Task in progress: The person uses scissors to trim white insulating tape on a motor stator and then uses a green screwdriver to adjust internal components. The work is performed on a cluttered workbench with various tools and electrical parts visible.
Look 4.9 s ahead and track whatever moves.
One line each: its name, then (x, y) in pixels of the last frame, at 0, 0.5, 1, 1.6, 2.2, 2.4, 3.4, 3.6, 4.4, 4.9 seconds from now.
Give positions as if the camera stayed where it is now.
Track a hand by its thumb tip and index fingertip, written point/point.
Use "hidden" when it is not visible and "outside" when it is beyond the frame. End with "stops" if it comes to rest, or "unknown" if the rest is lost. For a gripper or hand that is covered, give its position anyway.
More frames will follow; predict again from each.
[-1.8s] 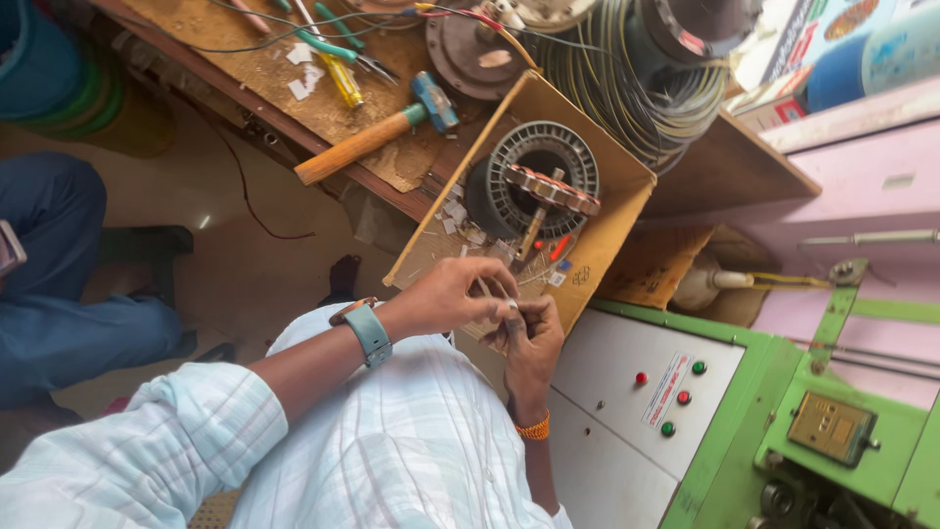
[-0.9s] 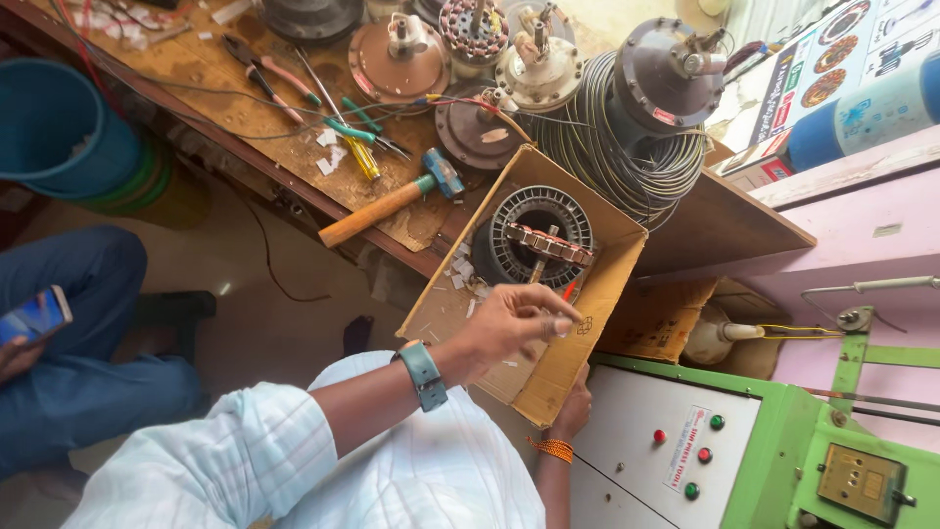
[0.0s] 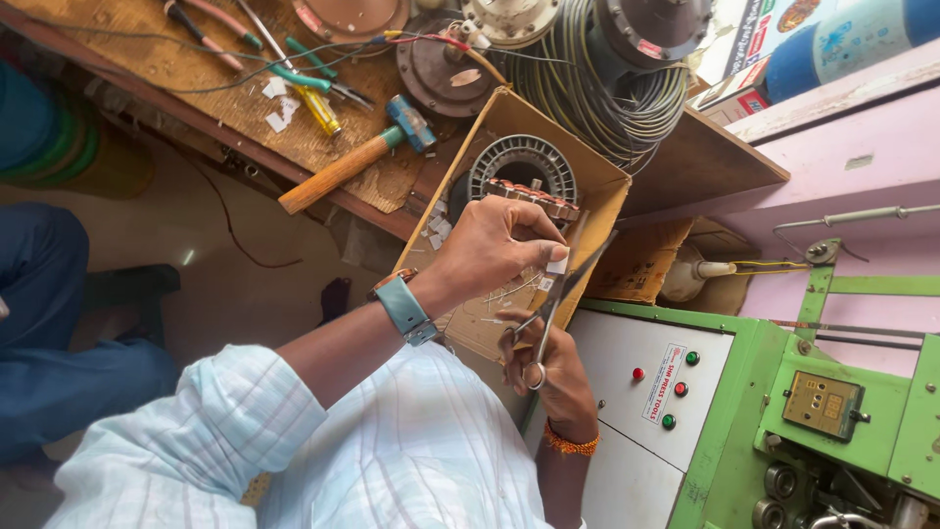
metal scissors: (554, 301) (544, 299) (546, 299) (623, 301) (644, 295) (646, 284) (654, 321) (656, 321) (677, 294) (669, 286)
small white insulating tape piece: (557, 264) (548, 261) (549, 263) (533, 217) (562, 262) (567, 267) (585, 275) (587, 276) (595, 277) (586, 271)
left hand: (562, 249)/(563, 245) (553, 246)/(550, 245) (554, 245)/(551, 244) (526, 207)/(527, 207) (558, 262)/(551, 264) (555, 275)/(548, 269) (572, 280)/(564, 279) (580, 280)/(570, 287) (601, 293)/(605, 251) (586, 262)/(597, 255)
right hand: (531, 373)/(499, 316) (533, 381)/(492, 331) (536, 384)/(496, 329) (583, 362)/(554, 316) (563, 272)/(588, 265) (570, 277)/(597, 263) (580, 291)/(612, 279) (585, 289)/(611, 280) (603, 283)/(625, 278) (594, 287)/(604, 275)

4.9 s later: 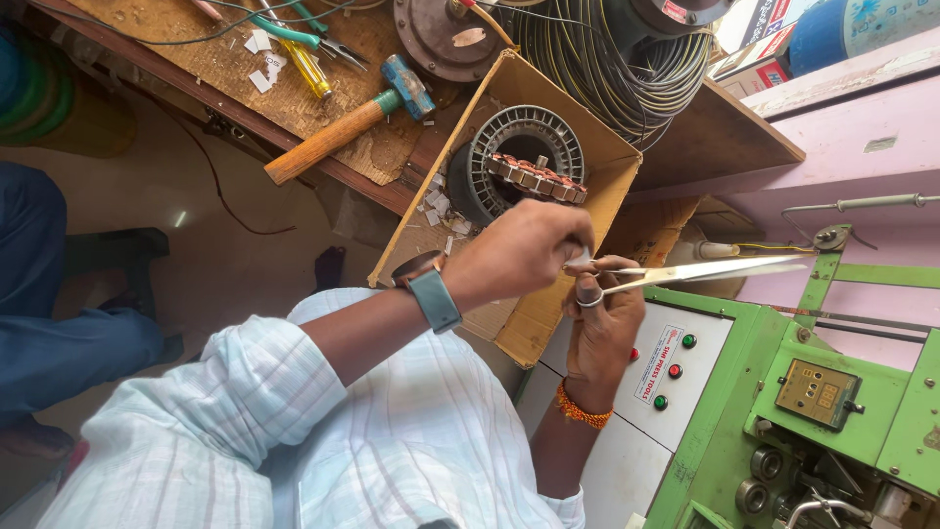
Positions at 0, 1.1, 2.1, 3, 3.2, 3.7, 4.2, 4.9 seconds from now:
metal scissors: (664, 275) (560, 282) (541, 287) (621, 306) (539, 290) (518, 278) (505, 284) (680, 303)
small white insulating tape piece: (579, 257) (568, 233) (547, 234) (556, 215) (551, 210) (508, 215) (492, 224) (467, 192)
left hand: (580, 248)/(591, 242) (573, 213)/(572, 206) (551, 216)/(549, 210) (551, 222)/(563, 183) (538, 210)/(541, 196) (497, 210)/(498, 204) (487, 218)/(483, 214) (464, 188)/(465, 195)
right hand: (587, 274)/(597, 262) (538, 375)/(505, 311) (527, 372)/(499, 325) (545, 343)/(549, 290) (495, 364)/(495, 307) (481, 358)/(485, 322) (470, 364)/(472, 324) (639, 312)/(629, 296)

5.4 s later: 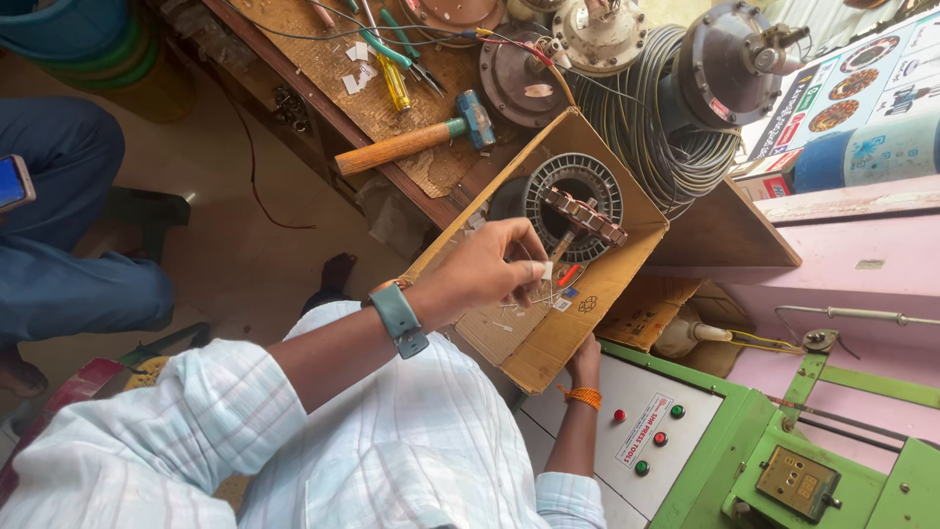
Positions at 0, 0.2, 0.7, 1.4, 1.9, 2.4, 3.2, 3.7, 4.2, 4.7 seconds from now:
small white insulating tape piece: (546, 270) (547, 295) (571, 333) (573, 325) (576, 311) (588, 306) (598, 315) hidden hidden hidden
left hand: (540, 268)/(538, 266) (543, 292)/(539, 288) (563, 330)/(562, 323) (573, 321)/(567, 322) (561, 316)/(565, 306) (588, 319)/(590, 301) (597, 310)/(596, 306) (589, 338)/(583, 337) (566, 337)/(561, 336) (560, 336)/(554, 334)
right hand: (557, 327)/(564, 322) (559, 321)/(563, 320) (614, 360)/(610, 342) (573, 330)/(584, 333) (582, 320)/(578, 309) (592, 316)/(596, 303) (588, 319)/(597, 310) (574, 339)/(575, 326) (560, 344)/(571, 336) (557, 344)/(567, 336)

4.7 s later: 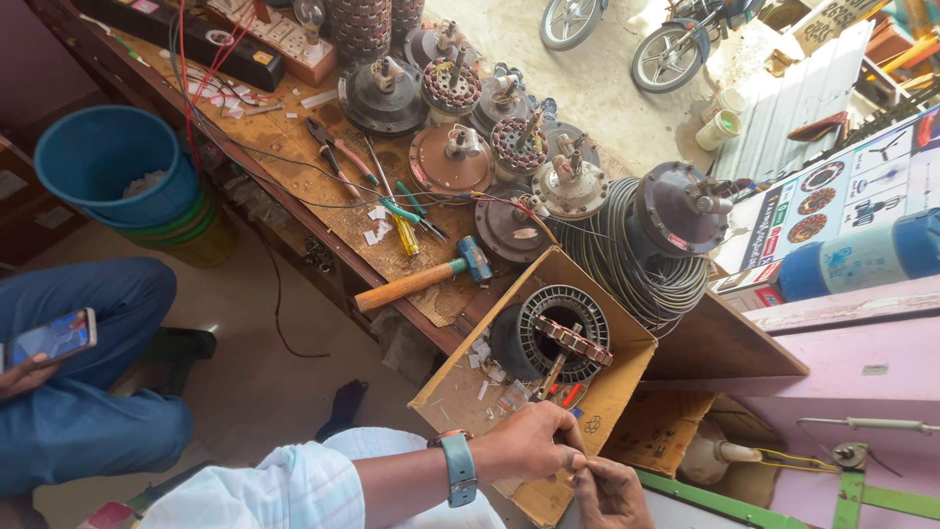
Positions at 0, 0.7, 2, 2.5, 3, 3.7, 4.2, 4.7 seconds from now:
small white insulating tape piece: hidden hidden (611, 478) (619, 498) (617, 388) (586, 358) (600, 371) (599, 355)
copper-wound motor stator with shaft: (571, 341) (571, 341) (571, 341) (584, 342) (586, 331) (592, 324) (598, 317) (598, 317)
left hand: (576, 461)/(571, 459) (579, 468)/(575, 449) (585, 448)/(606, 410) (588, 353)/(628, 324) (593, 337)/(622, 296) (592, 342)/(611, 321) (594, 344)/(609, 317) (599, 338)/(609, 317)
right hand: (583, 471)/(593, 462) (580, 460)/(576, 450) (615, 488)/(607, 482) (618, 507)/(619, 499) (620, 389)/(625, 392) (590, 356)/(591, 359) (595, 368)/(603, 371) (602, 356)/(606, 359)

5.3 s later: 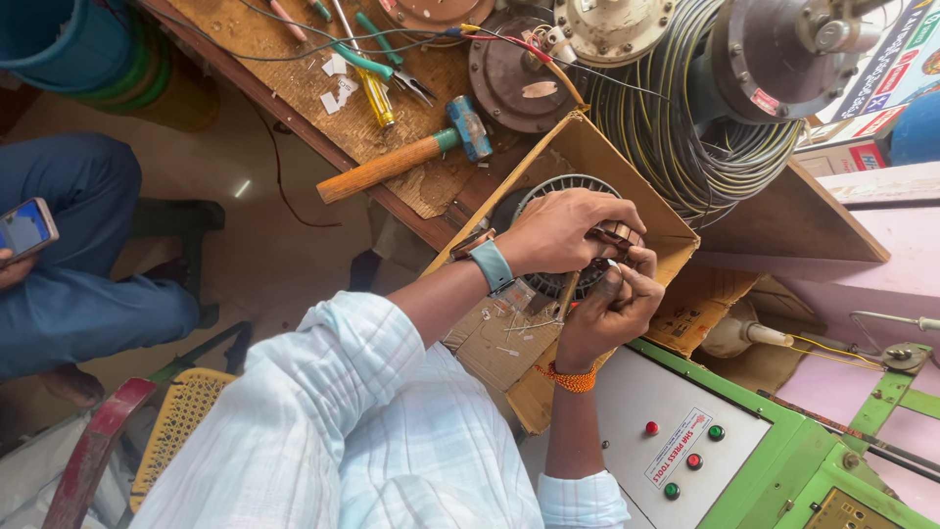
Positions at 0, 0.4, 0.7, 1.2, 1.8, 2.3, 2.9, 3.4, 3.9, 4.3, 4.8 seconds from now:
small white insulating tape piece: (613, 264) (625, 266) (633, 255) (628, 252) (621, 245) (624, 257) (612, 256) (604, 267) (596, 278) (590, 286) (594, 285)
copper-wound motor stator with shaft: (601, 241) (602, 242) (605, 246) (598, 244) (599, 240) (605, 243) (602, 251) (607, 256) (587, 280) stops
left hand: (615, 253)/(632, 232) (616, 257)/(633, 237) (616, 259)/(634, 236) (614, 260)/(632, 236) (611, 259)/(630, 229) (618, 256)/(618, 236) (614, 267)/(621, 248) (610, 264)/(618, 244) (590, 307)/(609, 265) (586, 299)/(593, 256) (590, 293)/(590, 257)
right hand: (614, 268)/(619, 272) (633, 267)/(639, 271) (637, 254)/(644, 253) (632, 256)/(642, 253) (626, 255)/(632, 246) (629, 261)/(635, 257) (625, 270)/(625, 262) (622, 275)/(619, 257) (586, 299)/(614, 266) (585, 290)/(609, 258) (590, 286)/(612, 258)

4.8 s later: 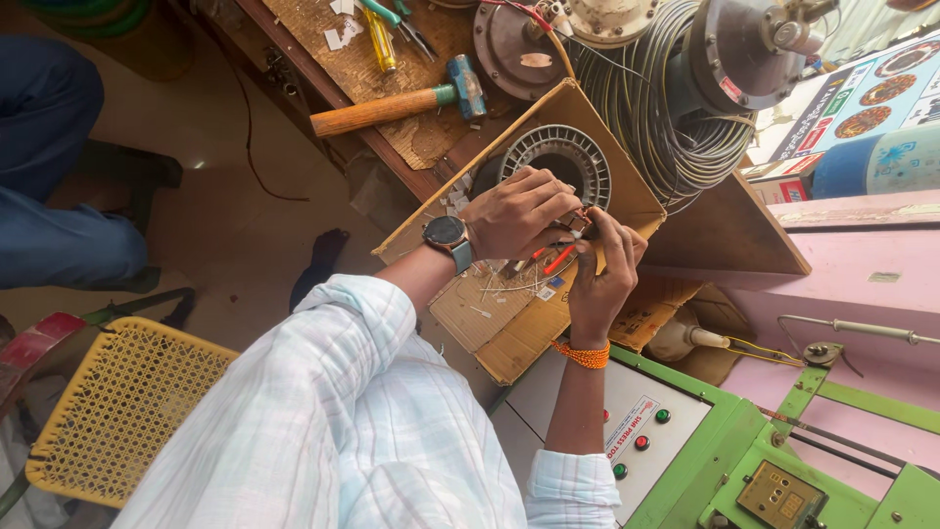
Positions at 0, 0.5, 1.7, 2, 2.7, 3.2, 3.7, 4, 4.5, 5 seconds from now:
green-handled screwdriver: hidden hidden hidden hidden hidden (692, 263) (649, 275) (639, 276) (640, 262) (660, 269)
left hand: (571, 241)/(578, 204) (573, 229)/(578, 197) (575, 227)/(571, 200) (578, 235)/(577, 204) (548, 228)/(570, 175) (556, 227)/(584, 186) (559, 247)/(577, 216) (559, 247)/(600, 205) (562, 245)/(593, 224) (559, 241)/(591, 225)
right hand: (573, 234)/(596, 210) (582, 228)/(595, 206) (576, 226)/(590, 205) (589, 233)/(603, 209) (560, 200)/(571, 185) (702, 260)/(702, 251) (646, 268)/(666, 258) (624, 265)/(633, 249) (610, 245)/(626, 237) (628, 245)/(646, 237)

